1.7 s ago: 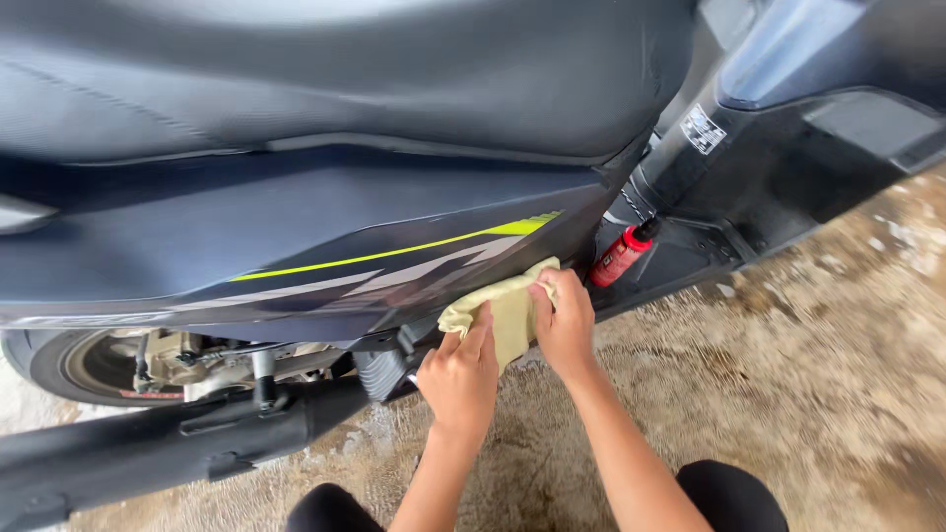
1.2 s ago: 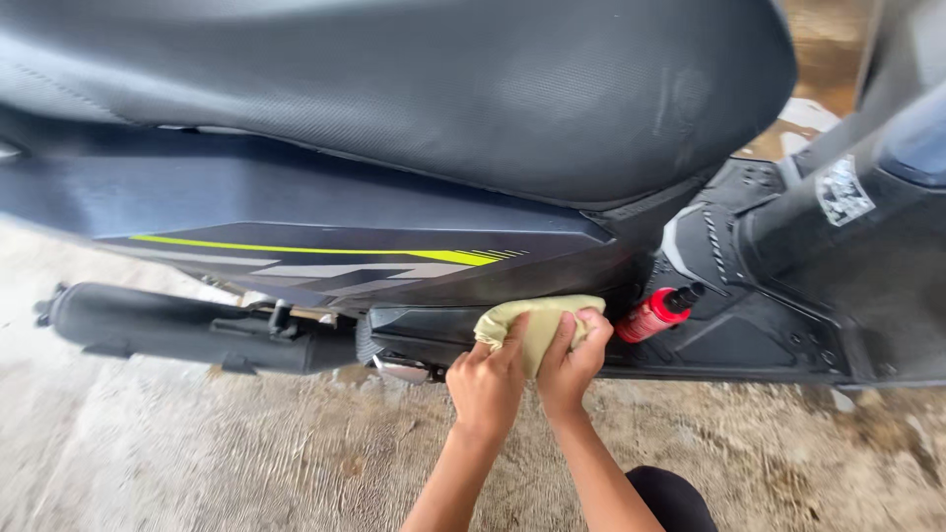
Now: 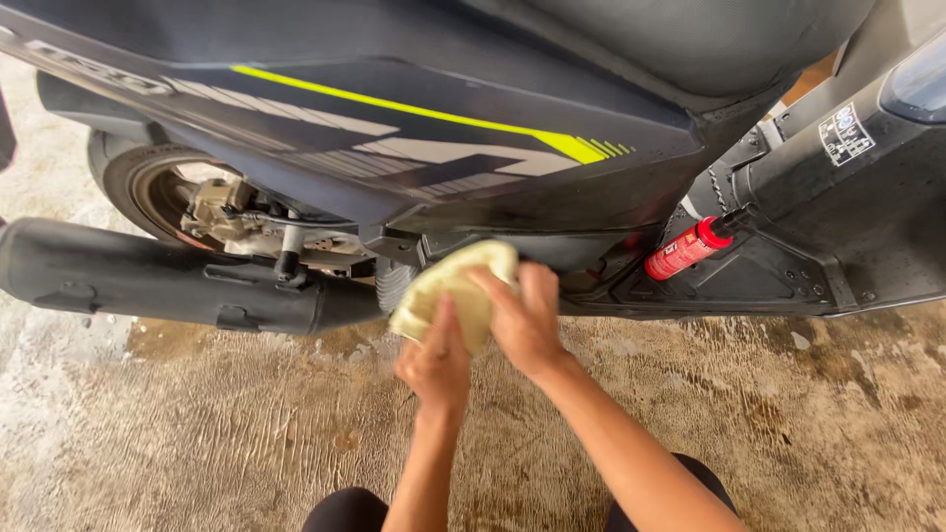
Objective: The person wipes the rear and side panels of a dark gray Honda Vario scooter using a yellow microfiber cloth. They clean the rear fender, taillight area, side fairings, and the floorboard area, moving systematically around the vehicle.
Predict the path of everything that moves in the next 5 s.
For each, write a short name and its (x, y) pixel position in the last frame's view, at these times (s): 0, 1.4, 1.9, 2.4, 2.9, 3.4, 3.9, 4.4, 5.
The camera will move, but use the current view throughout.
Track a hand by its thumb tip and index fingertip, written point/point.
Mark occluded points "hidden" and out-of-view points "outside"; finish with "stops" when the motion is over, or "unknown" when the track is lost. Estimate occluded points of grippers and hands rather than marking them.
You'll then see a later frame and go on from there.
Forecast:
yellow microfiber cloth: (458, 291) (575, 317) (490, 294) (501, 269) (478, 260) (620, 218) (641, 208) (673, 194) (594, 247)
left hand: (449, 309)/(447, 294) (545, 319)/(547, 331) (462, 298)/(462, 278) (474, 273)/(470, 246) (445, 258)/(435, 234) (586, 238)/(589, 215) (600, 217)/(609, 198) (640, 196)/(669, 163) (556, 248)/(572, 226)
right hand: (492, 291)/(473, 275) (601, 330)/(601, 297) (529, 308)/(526, 274) (554, 266)/(537, 242) (523, 265)/(517, 233) (654, 209)/(671, 180) (672, 217)/(702, 177) (670, 222)/(697, 187) (621, 272)/(636, 225)

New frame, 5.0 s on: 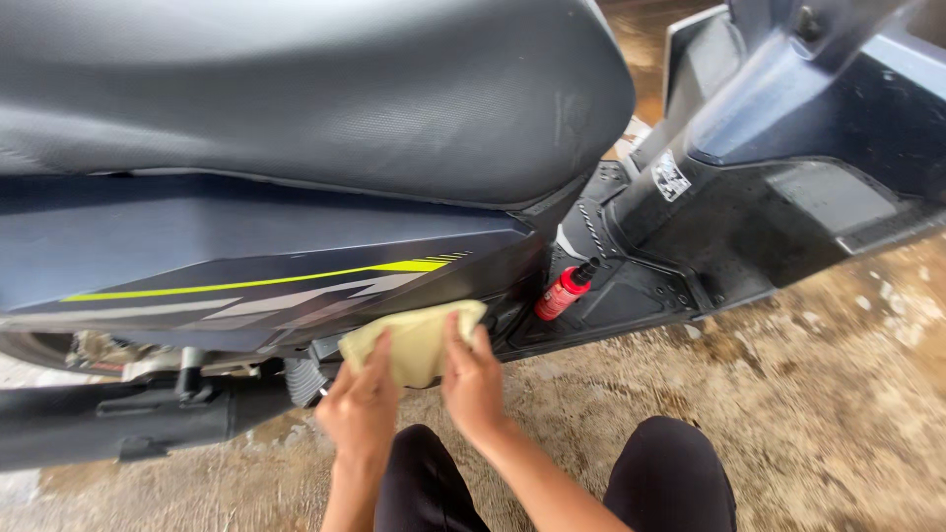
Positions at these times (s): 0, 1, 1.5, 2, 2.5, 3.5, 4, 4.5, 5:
yellow microfiber cloth: (414, 340) (401, 345) (423, 339) (501, 317) (454, 327) (330, 368) (327, 404) (287, 383) (121, 456)
red spray bottle with black cap: (565, 291) (516, 305) (510, 289) (560, 274) (532, 267) (524, 319) stops
left hand: (374, 352)/(382, 329) (373, 353)/(372, 326) (435, 351)/(439, 330) (485, 315)/(492, 305) (441, 329)/(447, 322) (295, 384)/(293, 362) (289, 417)/(286, 392) (258, 399)/(254, 375) (75, 468)/(63, 452)
right hand: (453, 350)/(449, 308) (491, 326)/(521, 300) (489, 303)/(503, 293) (532, 292)/(547, 273) (510, 289)/(535, 272) (364, 352)/(368, 347) (360, 399)/(354, 373) (319, 378)/(283, 354) (195, 441)/(134, 420)

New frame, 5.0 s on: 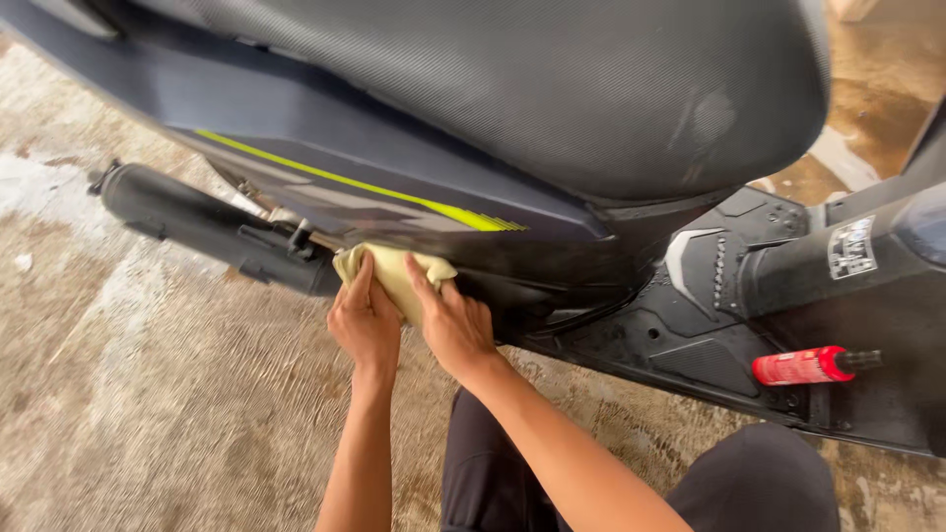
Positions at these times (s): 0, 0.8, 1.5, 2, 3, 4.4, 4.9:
yellow microfiber cloth: (393, 276) (582, 337) (559, 315) (605, 328) (551, 282) (633, 257) (679, 252)
left hand: (367, 267)/(368, 251) (561, 341)/(576, 316) (534, 335)/(543, 309) (560, 337)/(582, 315) (512, 270)/(521, 249) (577, 262)/(596, 224) (637, 256)/(655, 219)
right hand: (434, 296)/(413, 255) (615, 347)/(613, 312) (579, 320)/(581, 290) (633, 336)/(645, 305) (585, 282)/(588, 247) (679, 271)/(693, 223) (727, 253)/(736, 226)

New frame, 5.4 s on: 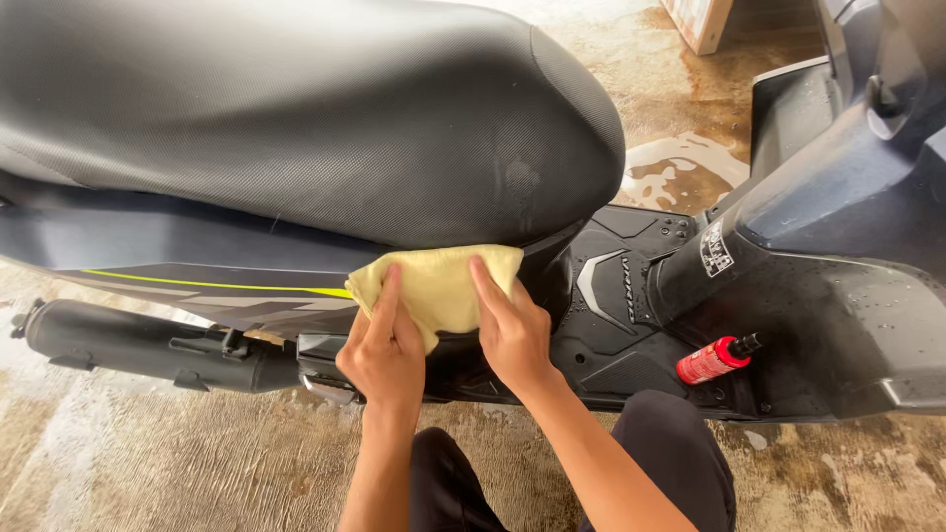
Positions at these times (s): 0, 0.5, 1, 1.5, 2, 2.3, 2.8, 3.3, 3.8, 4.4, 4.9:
yellow microfiber cloth: (438, 290) (407, 289) (569, 307) (530, 332) (564, 403) (578, 356) (584, 347) (578, 243) (568, 273) (565, 274) (577, 295)
left hand: (399, 300)/(399, 273) (360, 294)/(367, 254) (552, 329)/(559, 296) (506, 363)/(514, 332) (541, 395)/(541, 386) (579, 388)/(561, 354) (548, 350)/(559, 336) (537, 369)/(534, 358) (536, 384)/(527, 350) (538, 401)/(518, 341) (539, 400)/(521, 353)
right hand: (497, 299)/(492, 272) (466, 306)/(454, 264) (577, 310)/(581, 289) (550, 343)/(551, 310) (590, 382)/(581, 382) (576, 349)/(596, 319) (534, 406)/(537, 354) (557, 270)/(564, 255) (556, 312)/(551, 270) (555, 315)/(548, 276) (602, 300)/(598, 275)

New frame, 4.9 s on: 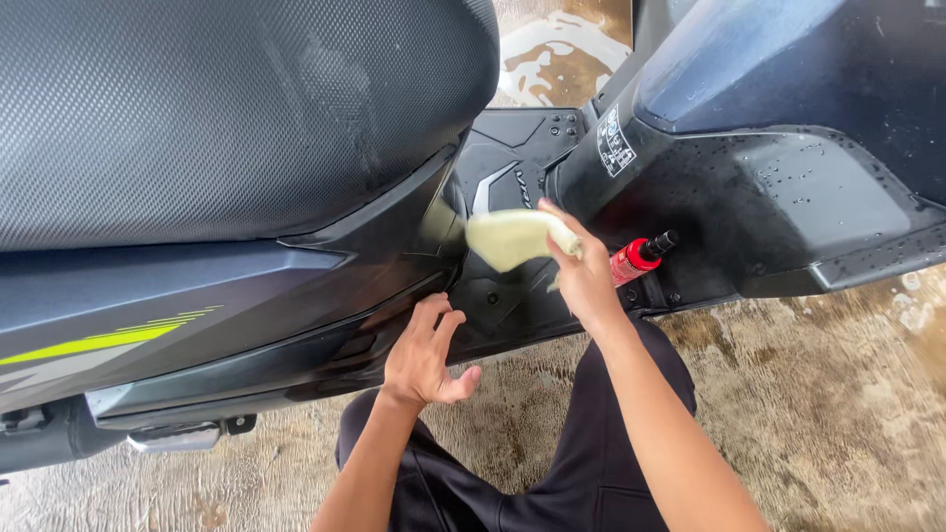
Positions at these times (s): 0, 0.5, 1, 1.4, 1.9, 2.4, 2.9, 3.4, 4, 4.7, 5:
yellow microfiber cloth: (517, 238) (542, 263) (537, 215) (546, 176) (512, 329) (514, 329) (510, 328) (524, 354) (617, 265) (595, 309) (599, 316)
red spray bottle with black cap: (637, 259) (637, 259) (637, 259) (637, 259) (637, 259) (637, 259) (561, 225) (464, 221) (537, 269) stops
left hand: (482, 369)/(458, 317) (494, 363)/(468, 321) (495, 364)/(467, 327) (496, 367)/(469, 327) (495, 369)/(470, 318) (480, 407)/(515, 312) (496, 372)/(527, 331) (513, 391)/(531, 342) (598, 272)/(569, 225) (571, 343)/(596, 304) (602, 341)/(602, 304)
right hand: (547, 242)/(540, 211) (552, 300)/(520, 262) (528, 262)/(508, 217) (538, 230)/(526, 177) (518, 393)/(488, 348) (582, 323)/(598, 302) (544, 233)/(563, 212) (449, 252)/(461, 205) (621, 309)/(627, 288) (625, 343)/(607, 297) (623, 332)/(610, 290)

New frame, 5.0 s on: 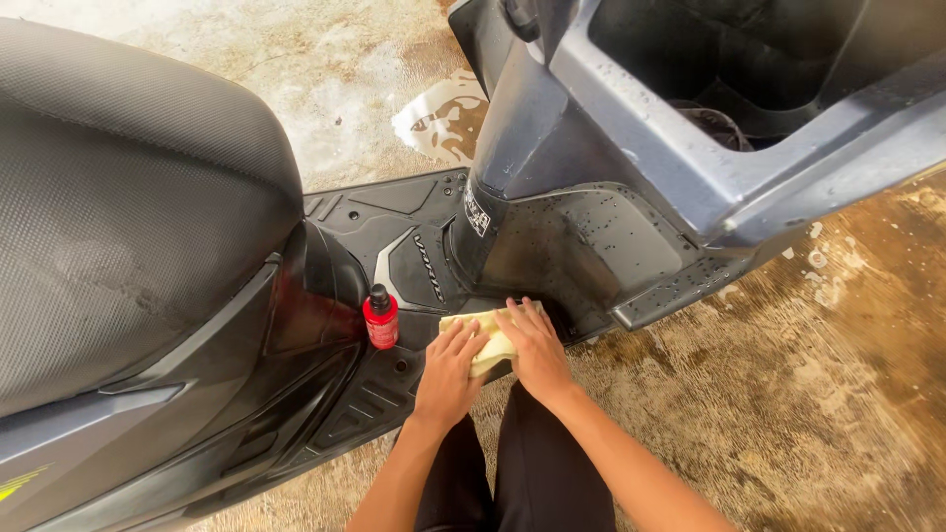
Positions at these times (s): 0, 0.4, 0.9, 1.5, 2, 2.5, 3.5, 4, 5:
yellow microfiber cloth: (488, 338) (488, 346) (476, 241) (522, 252) (498, 290) (506, 331) (526, 250) (524, 362) (488, 285)
left hand: (491, 364)/(484, 328) (471, 366)/(480, 326) (469, 274)/(448, 237) (517, 269)/(495, 228) (495, 303)/(487, 262) (490, 345)/(508, 304) (518, 272)/(515, 234) (487, 353)/(533, 346) (465, 308)/(490, 279)
right hand: (518, 350)/(499, 311) (528, 361)/(508, 322) (503, 259)/(492, 220) (527, 271)/(530, 241) (524, 317)/(526, 272) (530, 355)/(525, 308) (525, 292)/(534, 246) (539, 389)/(527, 336) (517, 322)/(510, 273)

